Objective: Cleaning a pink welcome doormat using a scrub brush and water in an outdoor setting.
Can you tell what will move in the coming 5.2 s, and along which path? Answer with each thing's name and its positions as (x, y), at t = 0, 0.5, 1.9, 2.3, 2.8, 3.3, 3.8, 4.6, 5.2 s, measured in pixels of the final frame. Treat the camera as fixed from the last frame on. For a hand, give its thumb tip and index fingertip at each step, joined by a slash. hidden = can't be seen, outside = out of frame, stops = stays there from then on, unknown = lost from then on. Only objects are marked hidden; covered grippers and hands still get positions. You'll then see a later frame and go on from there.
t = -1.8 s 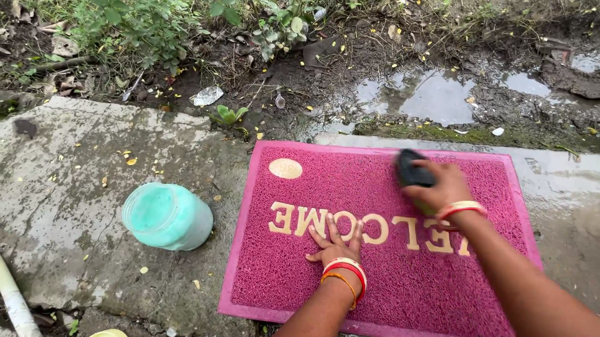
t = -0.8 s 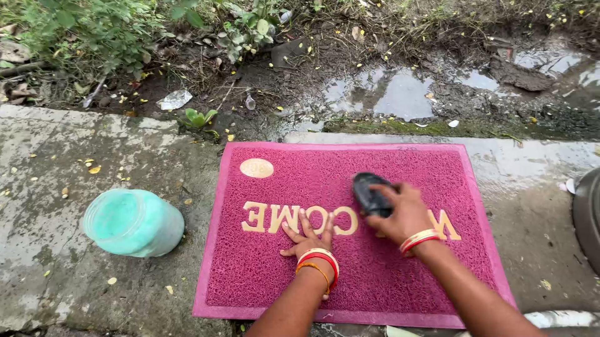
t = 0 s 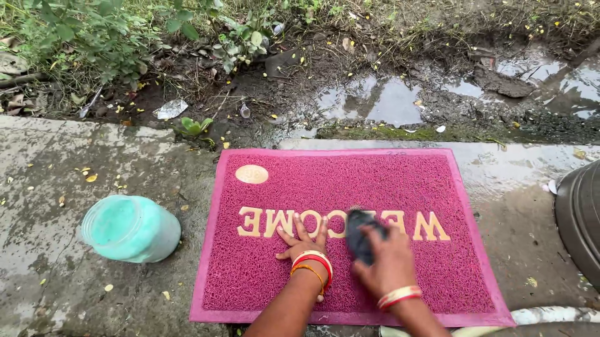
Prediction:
black scrub brush: (365, 236) (387, 256) (311, 233) (317, 232) (319, 239) (317, 250) (260, 233) (266, 266) (253, 238)
left hand: (321, 296)/(323, 216) (328, 276)/(318, 227) (323, 265)/(326, 230) (329, 259)/(326, 225) (322, 265)/(324, 231) (317, 271)/(313, 236) (284, 261)/(279, 227) (264, 288)/(265, 250) (260, 259)/(253, 227)
right hand: (358, 264)/(363, 226) (373, 285)/(388, 245) (383, 316)/(400, 247) stops

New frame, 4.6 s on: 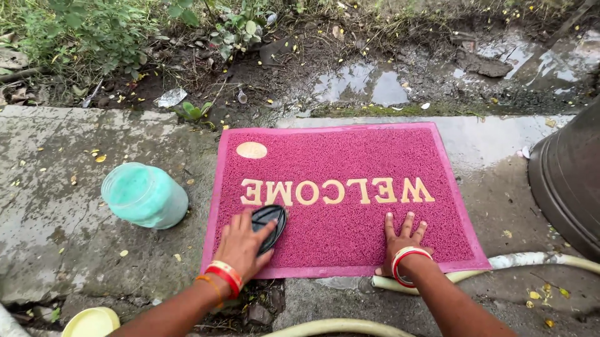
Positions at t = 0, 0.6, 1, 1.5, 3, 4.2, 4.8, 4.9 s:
black scrub brush: (267, 227) (254, 203) (250, 193) (234, 164) (246, 137) (277, 138) (268, 131) (291, 133)
left hand: (265, 247)/(266, 214) (261, 222)/(254, 194) (253, 208)/(248, 181) (248, 179)/(234, 155) (266, 154)/(258, 131) (283, 154)/(273, 131) (284, 143)/(270, 125) (301, 150)/(292, 130)

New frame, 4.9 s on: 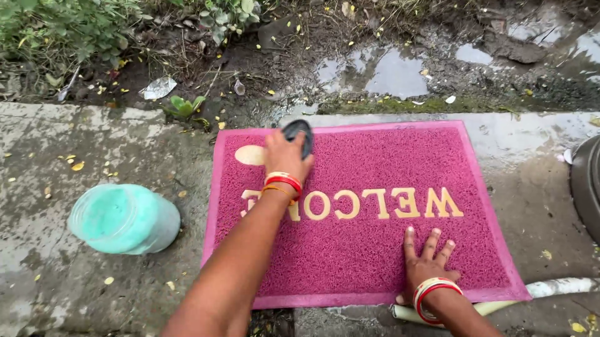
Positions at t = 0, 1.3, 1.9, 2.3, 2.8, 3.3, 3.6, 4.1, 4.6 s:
black scrub brush: (296, 140) (261, 131) (278, 145) (261, 145) (268, 154) (267, 165) (251, 175) (243, 161) (255, 180)
left hand: (307, 161)/(297, 137) (282, 147)/(263, 131) (289, 166)/(284, 143) (283, 164)/(272, 139) (276, 170)/(261, 146) (276, 192)/(274, 163) (257, 189)/(246, 163) (260, 197)/(255, 164) (269, 202)/(257, 172)

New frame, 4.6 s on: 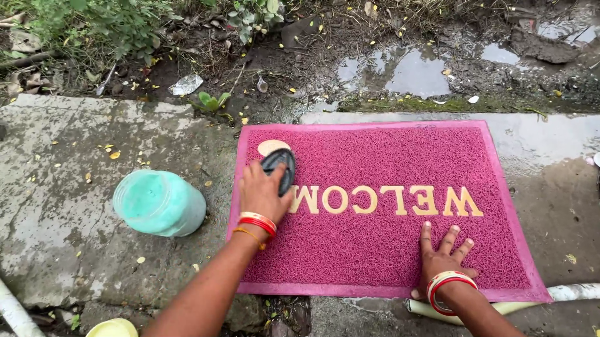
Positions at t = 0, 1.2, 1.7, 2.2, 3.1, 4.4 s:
black scrub brush: (277, 171) (298, 205) (279, 183) (291, 178) (341, 213) (357, 178)
left hand: (290, 192)/(279, 164) (296, 220)/(297, 190) (290, 216)/(292, 185) (307, 198)/(296, 172) (338, 234)/(340, 205) (367, 200)/(358, 174)

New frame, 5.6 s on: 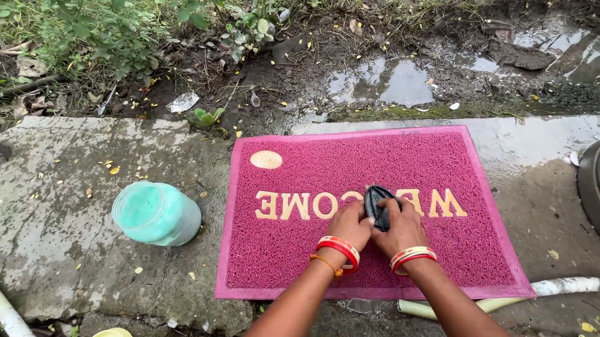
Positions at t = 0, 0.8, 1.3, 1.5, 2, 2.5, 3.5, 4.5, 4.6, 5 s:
black scrub brush: (382, 207) (461, 212) (420, 223) (393, 238) (426, 247) (459, 246) (466, 239) (457, 205) (472, 200) (434, 192)
left hand: (372, 213)/(363, 200) (341, 285)/(349, 211) (339, 288)/(348, 211) (338, 285)/(346, 211) (340, 288)/(345, 210) (339, 286)/(346, 209) (336, 288)/(346, 210) (336, 291)/(345, 213) (331, 279)/(345, 209) (334, 286)/(343, 209)
right hand: (371, 228)/(387, 203) (437, 231)/(461, 204) (401, 250)/(418, 214) (389, 271)/(391, 228) (411, 275)/(424, 235) (441, 271)/(460, 236) (450, 265)/(466, 229) (443, 233)/(455, 199) (445, 225)/(464, 197) (422, 218)/(434, 184)

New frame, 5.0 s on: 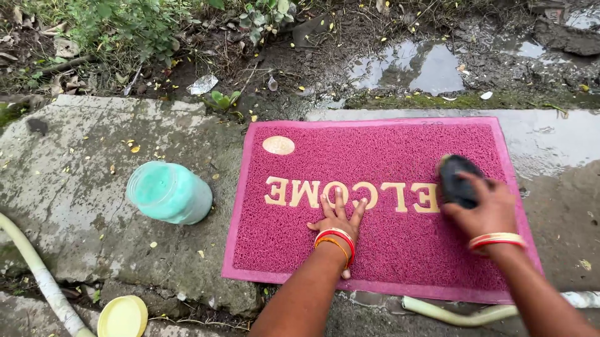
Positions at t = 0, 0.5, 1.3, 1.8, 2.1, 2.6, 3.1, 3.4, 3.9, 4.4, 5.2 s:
black scrub brush: (461, 183) (456, 174) (415, 163) (436, 147) (435, 145) (409, 143) (390, 136) (449, 127) (481, 124) (473, 126) (402, 133)
left hand: (347, 272)/(361, 196) (350, 273)/(365, 196) (345, 276)/(364, 196) (346, 275)/(364, 195) (347, 271)/(364, 194) (346, 276)/(364, 195) (343, 274)/(362, 193) (343, 274)/(362, 193) (343, 273)/(364, 193) (346, 237)/(366, 192) (350, 236)/(365, 193)
right hand: (446, 209)/(462, 174) (446, 204)/(457, 167) (399, 191)/(414, 160) (417, 171)/(440, 143) (423, 174)/(436, 140) (400, 170)/(410, 136) (380, 160)/(394, 131) (431, 147)/(454, 124) (459, 142)/(486, 121) (455, 142)/(479, 120) (387, 155)/(406, 125)

